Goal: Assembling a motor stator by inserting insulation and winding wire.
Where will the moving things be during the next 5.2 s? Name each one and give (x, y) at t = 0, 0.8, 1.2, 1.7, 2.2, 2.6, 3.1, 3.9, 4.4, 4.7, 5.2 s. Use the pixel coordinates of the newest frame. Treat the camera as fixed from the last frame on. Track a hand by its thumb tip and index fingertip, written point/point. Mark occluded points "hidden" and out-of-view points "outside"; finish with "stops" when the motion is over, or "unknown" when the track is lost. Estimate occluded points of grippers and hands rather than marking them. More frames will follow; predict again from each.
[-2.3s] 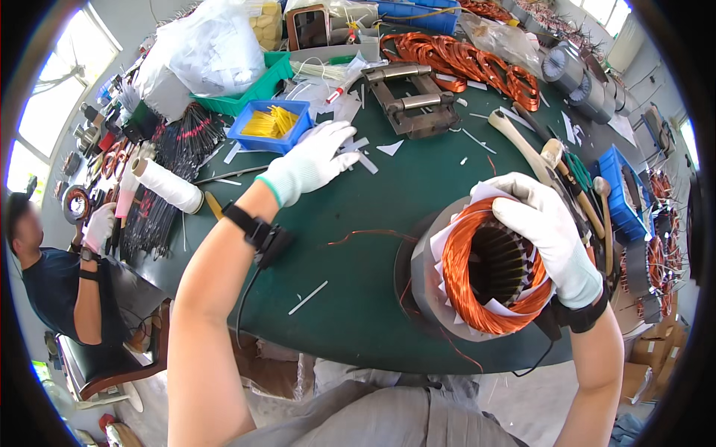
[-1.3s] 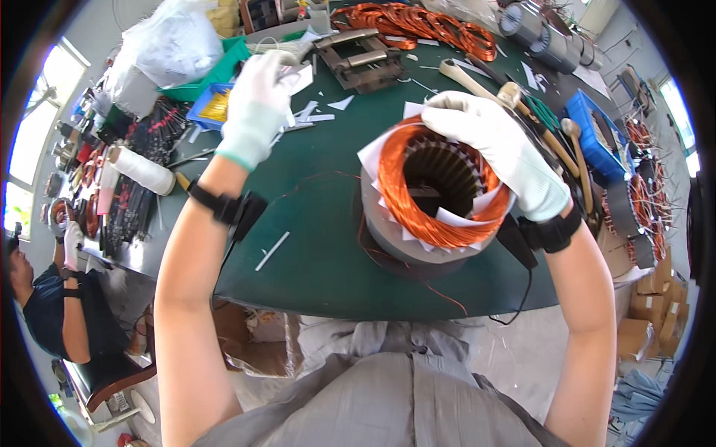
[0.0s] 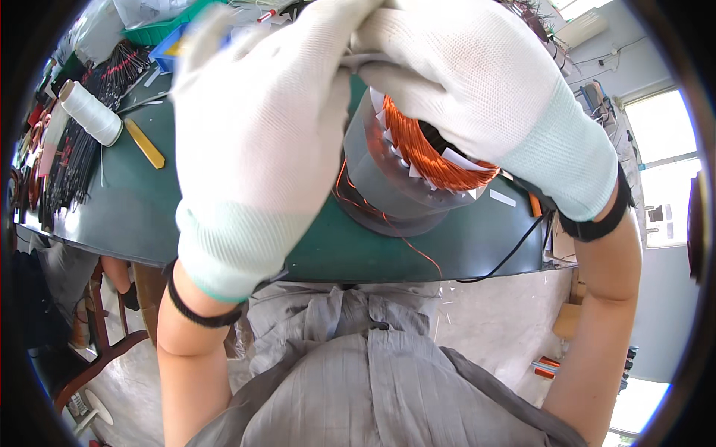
motor stator with copper windings: (416, 156) (416, 156) (418, 134) (414, 128) (434, 131) (423, 129) (478, 145) (436, 136) (428, 131) stops
white insulation paper piece: (356, 59) (347, 157) (349, 137) (381, 122) (397, 71) (387, 71) (377, 88) (393, 67) (378, 99) stops
left hand: (322, 65)/(375, 0) (331, 164)/(341, 148) (329, 149)/(333, 141) (377, 150)/(369, 143) (382, 85)/(373, 87) (371, 51)/(355, 58) (390, 50)/(371, 58) (379, 59)/(363, 75) (250, 44)/(243, 42) (274, 67)/(274, 55) (262, 28)/(257, 18)
right hand: (368, 71)/(367, 38) (397, 74)/(382, 55) (378, 115)/(399, 89) (380, 99)/(396, 79) (455, 68)/(426, 52) (441, 64)/(408, 39) (482, 97)/(442, 83) (434, 78)/(415, 74) (429, 68)/(415, 84) (431, 72)/(423, 88) (426, 70)/(417, 87)

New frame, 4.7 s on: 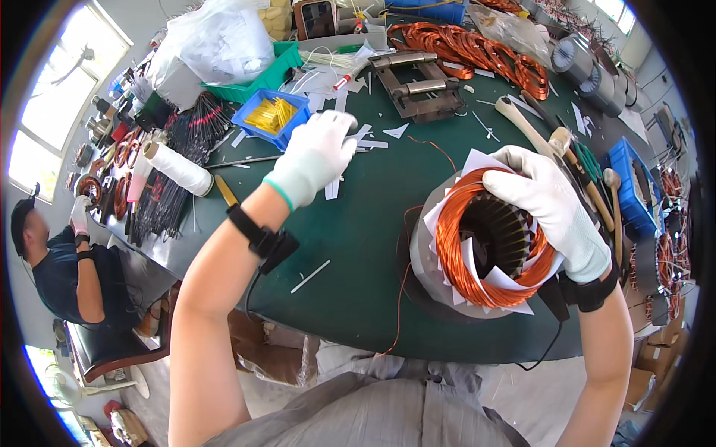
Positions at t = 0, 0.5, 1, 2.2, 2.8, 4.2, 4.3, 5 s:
motor stator with copper windings: (487, 240) (482, 242) (483, 240) (487, 237) (474, 251) (484, 229) (482, 229) (485, 236)
white insulation paper piece: hidden hidden (347, 86) (434, 312) (406, 256) (415, 219) (411, 216) (432, 176)
left hand: (350, 142)/(349, 127) (336, 93)/(330, 81) (370, 93)/(351, 71) (401, 302)/(413, 299) (381, 265)/(387, 251) (427, 180)/(413, 184) (424, 179)/(410, 183) (430, 151)/(417, 153)
right hand: (489, 175)/(484, 185) (483, 174)/(478, 185) (485, 172)/(479, 182) (491, 165)/(479, 168) (437, 238)/(456, 203) (501, 143)/(466, 134) (502, 145)/(465, 133) (510, 163)/(465, 139)

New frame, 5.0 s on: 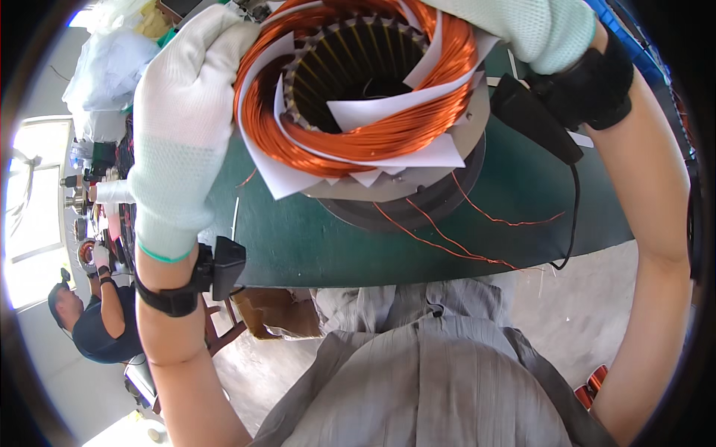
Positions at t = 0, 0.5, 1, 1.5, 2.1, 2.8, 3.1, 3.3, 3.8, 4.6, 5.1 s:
motor stator with copper windings: (358, 92) (350, 110) (345, 113) (356, 110) (363, 98) (367, 94) (367, 92) (363, 96) (365, 93) (355, 106) (355, 106)
white insulation paper piece: (266, 61) (249, 77) (247, 83) hidden hidden hidden hidden hidden hidden hidden hidden
yellow-handled needle-nose pliers: hidden hidden hidden (572, 49) (511, 38) (479, 276) (471, 278) (475, 298) (468, 295) (546, 59) (546, 59)
left hand: (230, 42)/(239, 51) (227, 53)/(236, 69) (216, 45)/(228, 56) (224, 94)/(228, 88) (337, 235)/(281, 111) (375, 209)/(367, 141) (350, 199)/(374, 141) (358, 223)/(363, 151) (336, 223)/(355, 169) (254, 240)/(238, 204) (255, 260)/(258, 250)
right hand: outside/(263, 1) (318, 6)/(277, 31) (313, 27)/(269, 41) outside (517, 52)/(515, 28) (481, 317)/(456, 270) (472, 318)/(441, 272) (499, 340)/(432, 310) (516, 320)/(424, 300) (550, 222)/(548, 183) (539, 228)/(534, 207)

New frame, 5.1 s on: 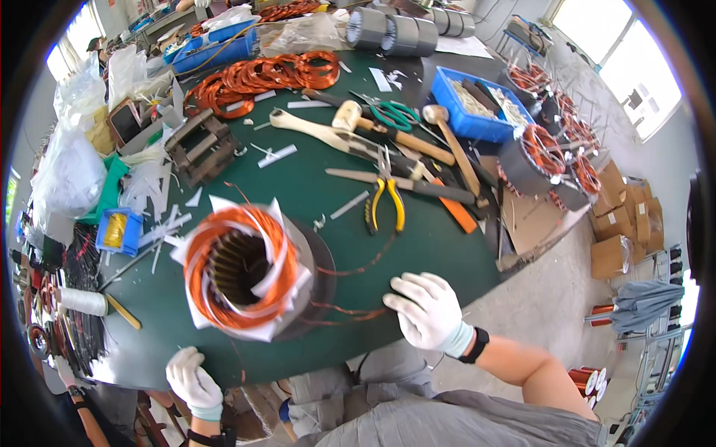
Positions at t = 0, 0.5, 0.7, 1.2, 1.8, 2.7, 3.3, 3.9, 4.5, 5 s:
motor stator with copper windings: (246, 268) (246, 268) (246, 268) (246, 268) (255, 270) (256, 276) (254, 279) (252, 277) (254, 274) (249, 254)
green-handled scissors: (387, 112) (387, 112) (387, 112) (418, 104) (346, 323) (347, 282) (335, 280) (333, 267) (330, 243) (354, 269)
left hand: (198, 366)/(199, 359) (198, 352)/(188, 326) (204, 365)/(189, 339) (198, 359)/(183, 319) (306, 327)/(305, 263) (298, 333)/(305, 290) (284, 336)/(300, 297) (274, 336)/(295, 303) (264, 335)/(294, 311) (283, 329)/(284, 255)
right hand: (403, 309)/(391, 297) (409, 277)/(409, 275) (401, 110)/(400, 98) (400, 98)/(399, 110) (311, 325)/(351, 293) (304, 275)/(341, 279) (302, 273)/(343, 272) (303, 254)/(344, 266) (303, 235)/(330, 234) (313, 294)/(357, 241)

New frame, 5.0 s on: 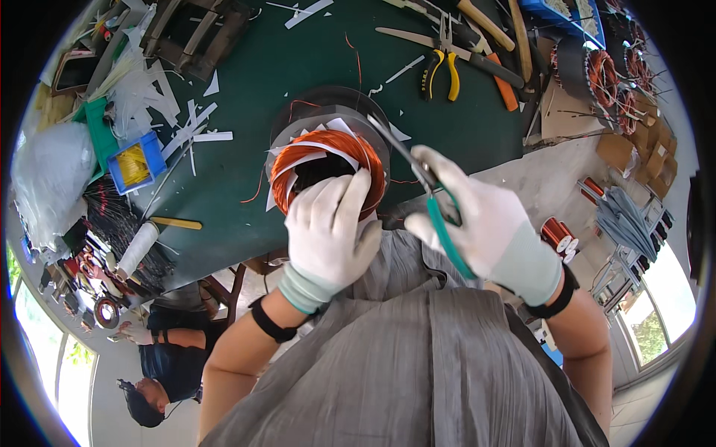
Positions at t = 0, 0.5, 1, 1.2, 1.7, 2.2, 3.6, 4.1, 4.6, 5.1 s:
green-handled scissors: (431, 190) (411, 196) (412, 166) (418, 160) (414, 161) (410, 157) (319, 104) (422, 201) (403, 208) (406, 204)
left hand: (367, 219)/(368, 172) (374, 206)/(371, 159) (358, 215)/(373, 172) (354, 218)/(373, 178) (342, 220)/(369, 190) (340, 221)/(368, 197) (370, 202)/(373, 155) (368, 204)/(375, 157) (371, 204)/(372, 157) (373, 207)/(372, 163)
right hand: (410, 225)/(431, 156) (390, 229)/(415, 164) (382, 187)/(430, 183) (394, 185)/(423, 176) (397, 181)/(429, 171) (395, 183)/(423, 176) (322, 113)/(309, 86) (406, 230)/(423, 165) (388, 240)/(417, 181) (388, 227)/(409, 185)

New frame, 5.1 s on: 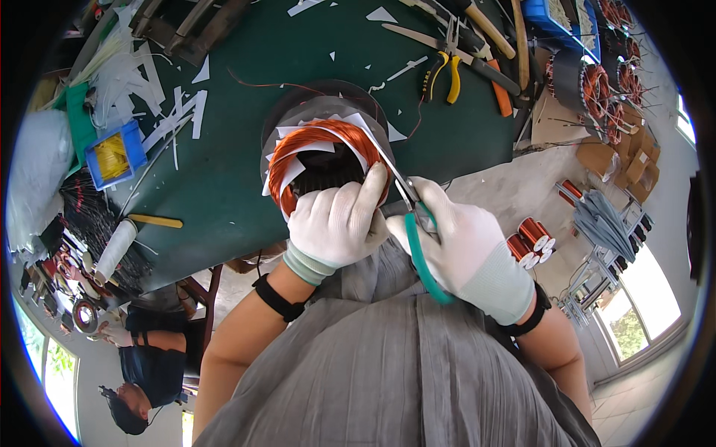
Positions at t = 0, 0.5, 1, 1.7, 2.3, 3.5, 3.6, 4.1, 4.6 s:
motor stator with copper windings: (327, 159) (325, 160) (321, 162) (317, 162) (319, 161) (309, 168) (310, 167) (347, 145) (350, 143)
green-handled scissors: (412, 207) (413, 165) (413, 176) (401, 169) (401, 159) (429, 174) (427, 174) (423, 114) (423, 114)
left hand: (370, 207)/(375, 163) (347, 213)/(373, 171) (337, 219)/(361, 180) (333, 224)/(361, 187) (332, 223)/(363, 195) (325, 235)/(343, 223) (326, 235)/(343, 223) (317, 173)/(353, 141) (337, 172)/(356, 102)
right hand: (394, 230)/(414, 188) (411, 190)/(423, 178) (415, 188)/(429, 186) (404, 180)/(419, 180) (414, 174)/(422, 155) (417, 173)/(412, 167) (415, 174)/(412, 164) (481, 109)/(484, 87) (480, 97)/(478, 86)

